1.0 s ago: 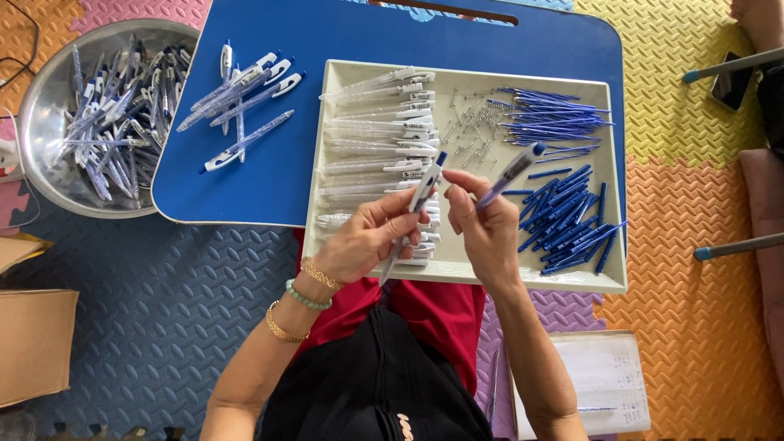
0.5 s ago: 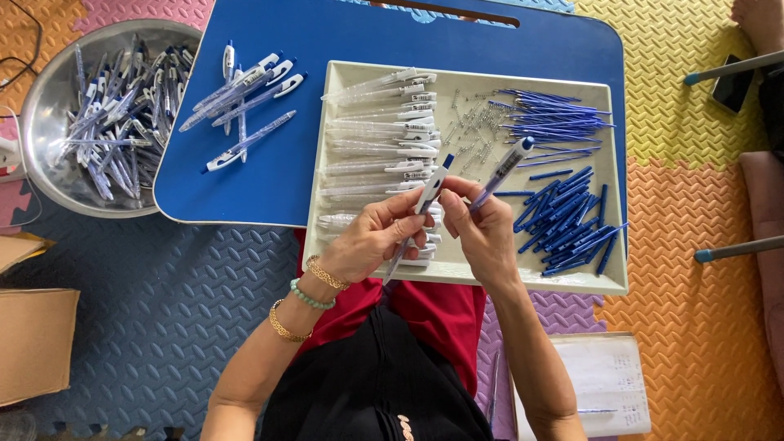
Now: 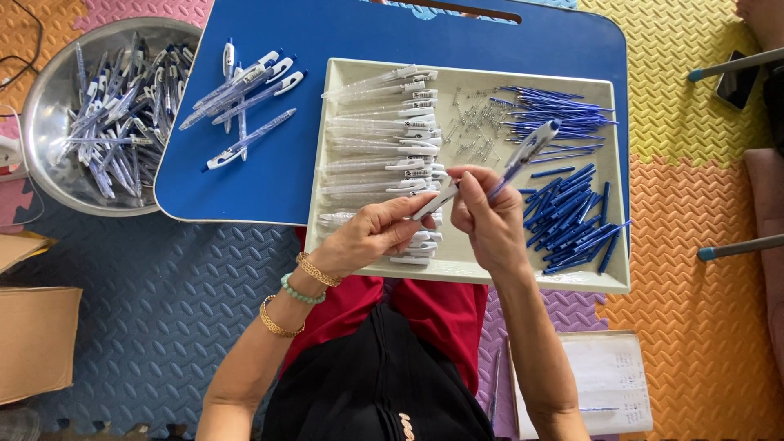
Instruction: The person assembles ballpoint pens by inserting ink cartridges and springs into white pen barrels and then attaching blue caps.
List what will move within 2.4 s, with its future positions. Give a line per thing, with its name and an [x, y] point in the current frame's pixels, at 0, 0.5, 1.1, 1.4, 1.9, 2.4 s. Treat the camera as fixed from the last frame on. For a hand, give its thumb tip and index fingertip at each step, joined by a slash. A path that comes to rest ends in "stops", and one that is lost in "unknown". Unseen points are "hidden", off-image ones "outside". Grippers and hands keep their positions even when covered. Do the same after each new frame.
white and clear pen barrel: [414, 218] [409, 231] [399, 251] [377, 221] [380, 217] [411, 206]
assembled blue and white pen: [521, 160] [532, 139] [584, 130] [542, 132] [459, 148] [645, 98]
blue tubular pen cap: [462, 181] [465, 183] [506, 171] [495, 188] [553, 168] [602, 152]
left hand: [418, 226]/[436, 194] [412, 233]/[428, 201] [420, 239]/[442, 201] [400, 199]/[414, 174] [413, 204]/[429, 176] [448, 191]/[464, 170]
right hand: [467, 179]/[450, 171] [496, 151]/[483, 164] [542, 146]/[535, 148] [508, 155]/[501, 159] [445, 165]/[443, 177] [620, 105]/[606, 126]

